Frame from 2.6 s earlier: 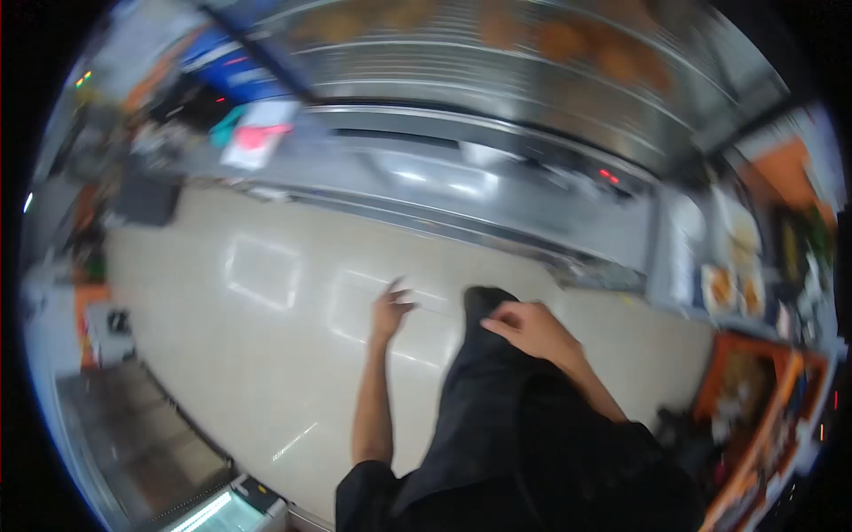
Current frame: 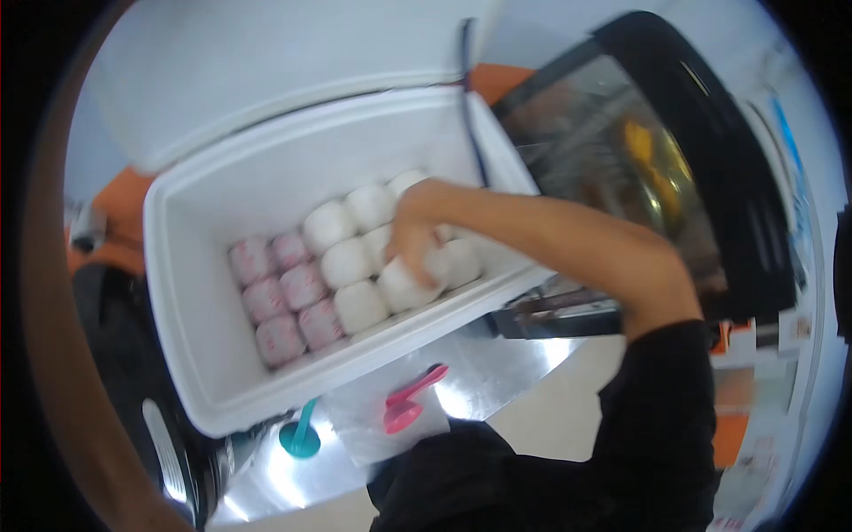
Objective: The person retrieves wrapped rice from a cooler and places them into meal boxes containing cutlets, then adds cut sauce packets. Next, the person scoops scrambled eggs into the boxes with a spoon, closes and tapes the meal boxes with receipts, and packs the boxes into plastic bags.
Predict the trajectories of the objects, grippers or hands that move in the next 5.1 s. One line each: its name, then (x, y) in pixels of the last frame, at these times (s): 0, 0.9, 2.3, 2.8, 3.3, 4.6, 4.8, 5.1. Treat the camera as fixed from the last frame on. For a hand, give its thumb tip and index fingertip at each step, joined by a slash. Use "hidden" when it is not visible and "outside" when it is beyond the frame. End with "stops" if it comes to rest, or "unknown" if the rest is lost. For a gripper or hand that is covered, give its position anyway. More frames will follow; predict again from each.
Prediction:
blue and white cooler lid: (286, 56) outside (713, 389) hidden hidden hidden hidden hidden
white wrapped rice ball: hidden hidden (514, 398) (564, 390) (612, 343) (610, 285) stops
white wrapped rice ball: (413, 279) (367, 240) (550, 426) (601, 410) (650, 350) (643, 247) (648, 248) (648, 241)
right hand: (433, 285)/(394, 266) (410, 308)/(376, 266) (652, 416)/(639, 406) (676, 383)/(666, 377) (708, 315)/(699, 312) (683, 231)/(681, 223) stops

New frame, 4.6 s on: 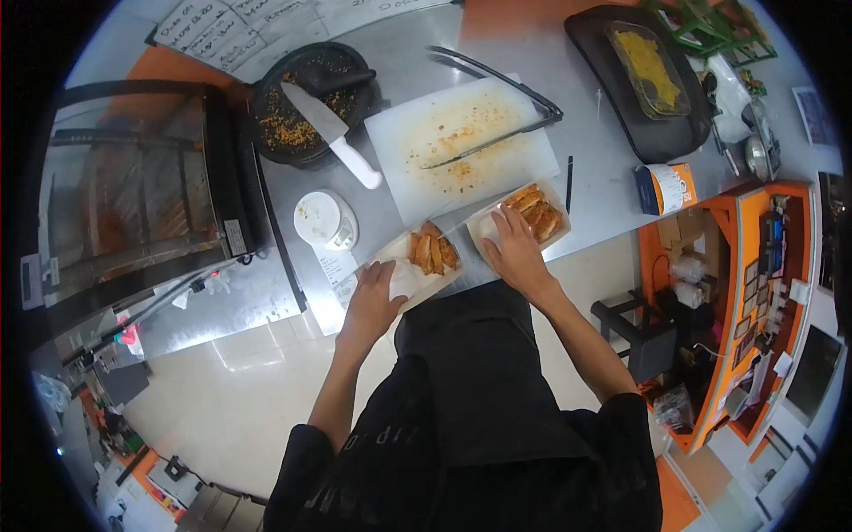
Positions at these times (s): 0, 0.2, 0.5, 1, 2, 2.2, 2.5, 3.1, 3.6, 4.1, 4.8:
white wrapped rice ball: (495, 229) (502, 236) (520, 220) stops
paper meal box with cutlet: (418, 263) (418, 263) (413, 267) (433, 261) (532, 217) stops
paper meal box with cutlet: (520, 223) (520, 223) (522, 222) (539, 217) (604, 178) stops
green sauce packet: hidden hidden hidden hidden hidden hidden hidden hidden (691, 180) (598, 222) (502, 218)
green sauce packet: hidden hidden hidden hidden hidden hidden hidden hidden (740, 150) (647, 191) (585, 183)
left hand: (403, 302)/(391, 262) (387, 306)/(362, 282) (411, 295)/(376, 265) (424, 278)/(391, 254) (522, 231)/(488, 217) (517, 249)/(476, 252) (580, 235)/(550, 233) (633, 274)/(621, 284) (709, 182)/(696, 150) (612, 228)/(595, 200) (528, 241)/(494, 210)
right hand: (486, 243)/(496, 215) (486, 255)/(493, 222) (491, 255)/(488, 233) (506, 245)/(504, 228) (636, 217)/(629, 206) (701, 149)/(696, 145) (733, 57)/(730, 52) outside (699, 169)/(685, 160) (622, 204)/(612, 205) (582, 186)/(581, 175)

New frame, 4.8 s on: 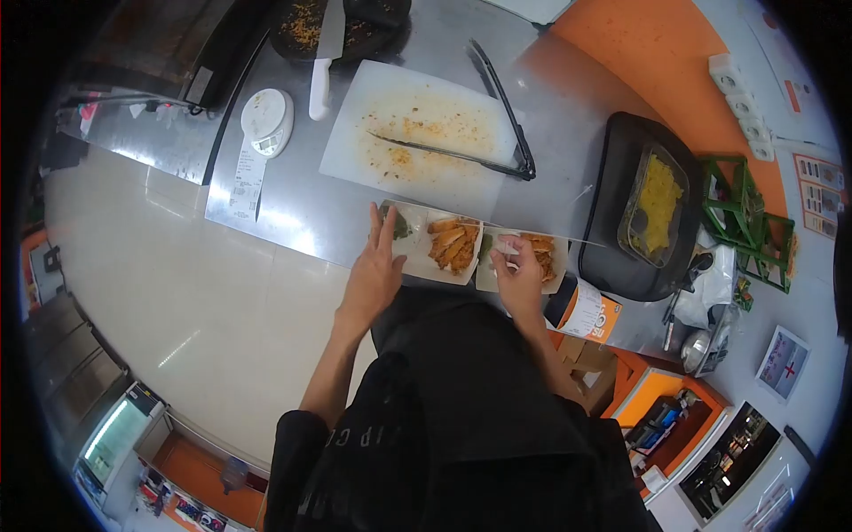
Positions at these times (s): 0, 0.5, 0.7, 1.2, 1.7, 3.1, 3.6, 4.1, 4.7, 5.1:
green sauce packet: (490, 247) (507, 248) (512, 245) hidden hidden (598, 273) hidden hidden hidden hidden
left hand: (401, 260)/(389, 210) (416, 241)/(397, 214) (386, 229)/(383, 215) (403, 242)/(393, 214) (387, 242)/(392, 210) (615, 297)/(631, 286) (586, 346)/(592, 311) (515, 383)/(498, 367) (532, 398)/(513, 395) (527, 397)/(514, 385)
right hand: (496, 251)/(504, 240) (492, 257)/(499, 241) (501, 250)/(509, 242) (487, 262)/(494, 247) (487, 264)/(491, 248) (720, 318)/(714, 320) (739, 304)/(735, 302) (737, 245)/(739, 243) (738, 236)/(742, 233) (740, 247)/(744, 245)

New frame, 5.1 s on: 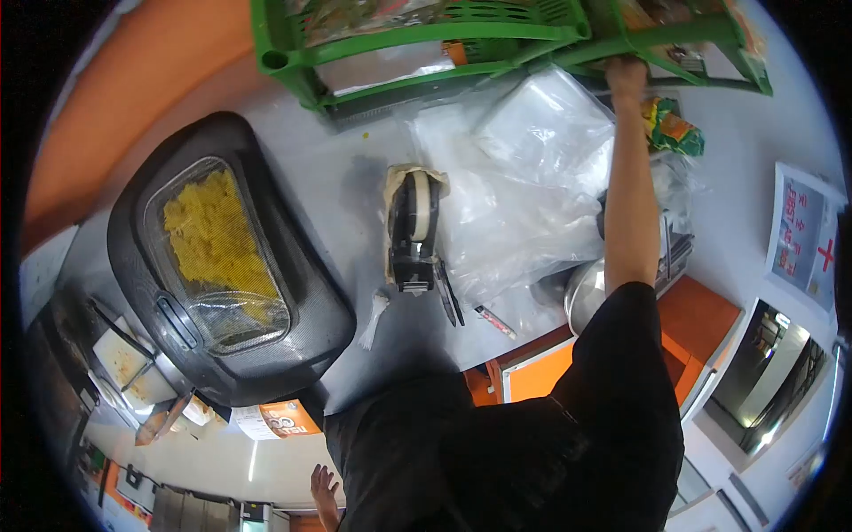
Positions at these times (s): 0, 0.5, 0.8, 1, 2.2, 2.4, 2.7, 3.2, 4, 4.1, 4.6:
brown sauce packet: hidden hidden (495, 151) (290, 356) hidden hidden hidden hidden hidden hidden hidden
brown sauce packet: hidden hidden hidden hidden hidden hidden hidden hidden (526, 186) (493, 226) (493, 226)
strip of brown sauce packets: hidden hidden hidden hidden hidden hidden hidden hidden (647, 329) (603, 350) (531, 392)
left hand: (327, 475)/(320, 463) (331, 469)/(320, 459) (324, 471)/(316, 454) (373, 461)/(323, 415) (170, 426)/(179, 415) (183, 430)/(183, 411) (244, 431)/(235, 411) (408, 414)/(397, 379) (628, 336)/(613, 268) (597, 336)/(577, 286) (504, 391)/(505, 316)
right hand: (608, 46)/(616, 36) (593, 47)/(599, 42) (594, 198)/(591, 182) (460, 388)/(444, 362) (338, 433)/(336, 420) (374, 408)/(376, 393) (573, 175)/(583, 171) (620, 63)/(623, 59) (653, 327)/(665, 315) (622, 342)/(635, 330) (538, 394)/(527, 356)

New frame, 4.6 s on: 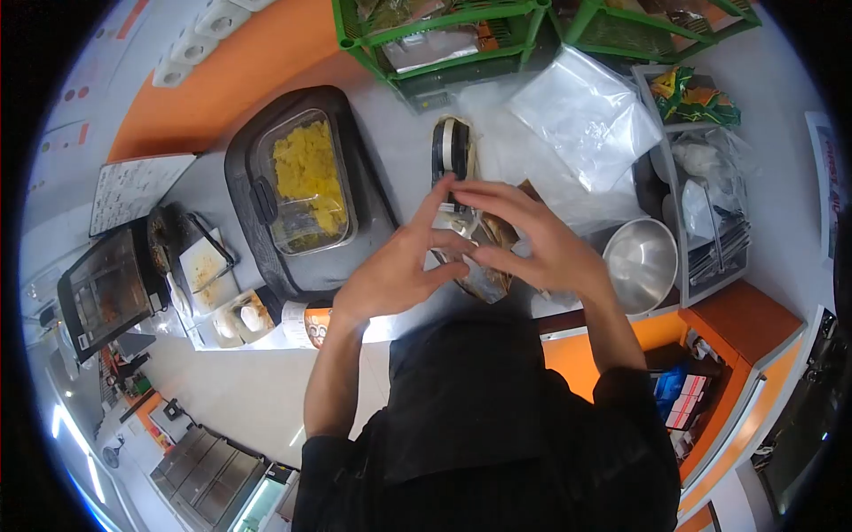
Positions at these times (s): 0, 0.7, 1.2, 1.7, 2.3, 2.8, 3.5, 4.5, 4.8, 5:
strip of brown sauce packets: (482, 263) (441, 329) (380, 397) (287, 472) (211, 432) (172, 373) (172, 340) (161, 335) stops
white-handled knife: hidden (166, 282) (166, 282) (166, 282) (166, 282) (166, 282) (145, 299) (171, 347) stops
left hand: (462, 264)/(456, 181) (432, 325)/(436, 319) (381, 395)/(391, 395) (291, 472)/(288, 464) (210, 437)/(211, 433) (173, 373)/(174, 370) (174, 341)/(171, 340) (158, 328)/(155, 327) stops
right hand: (482, 258)/(465, 208) (444, 319)/(452, 310) (385, 401)/(389, 394) (277, 468)/(272, 463) (197, 429)/(197, 425) (162, 303)/(169, 287) (158, 313)/(159, 309) (175, 369)/(181, 370) (177, 366)/(184, 367) (177, 363)/(184, 363)

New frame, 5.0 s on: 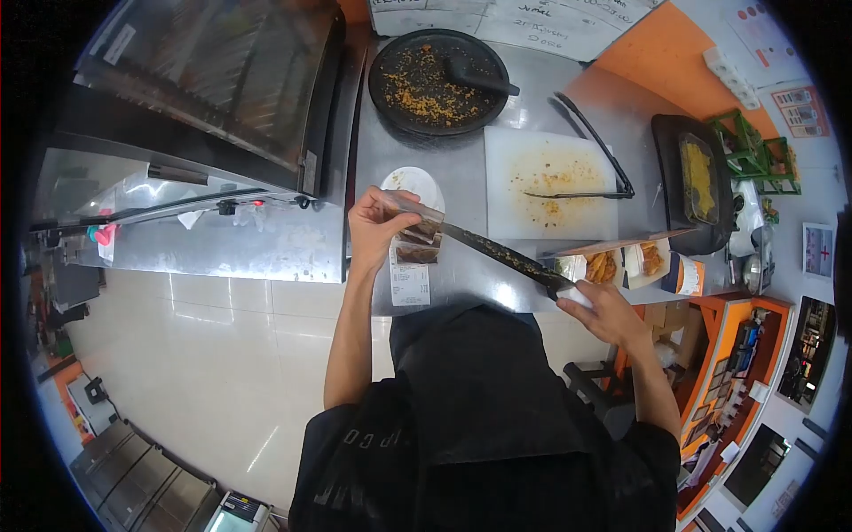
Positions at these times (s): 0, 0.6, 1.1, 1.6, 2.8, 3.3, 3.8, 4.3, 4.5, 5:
strip of brown sauce packets: (419, 234) (427, 232) (431, 233) (428, 231) (430, 243) (436, 249) (429, 254) (428, 262) (440, 237) (441, 222)
white-handled knife: (513, 259) (488, 248) (474, 244) (468, 241) (482, 263) (481, 265) (485, 274) (684, 172) (548, 135) (434, 76)
left hand: (418, 216)/(397, 208) (435, 228)/(406, 180) (453, 242)/(452, 222) (451, 242)/(447, 230) (453, 262)/(454, 250) (456, 267)/(457, 256) (452, 275)/(453, 264) (441, 269)/(444, 258) (454, 229)/(458, 221) (435, 198)/(438, 192)
right hand: (562, 304)/(581, 303) (539, 288)/(558, 284) (528, 283)/(548, 278) (523, 282)/(548, 281) (548, 311)/(569, 301) (546, 311)/(567, 304) (550, 323)/(572, 315) (640, 283)/(636, 295) (578, 206)/(582, 203) (460, 112)/(472, 91)

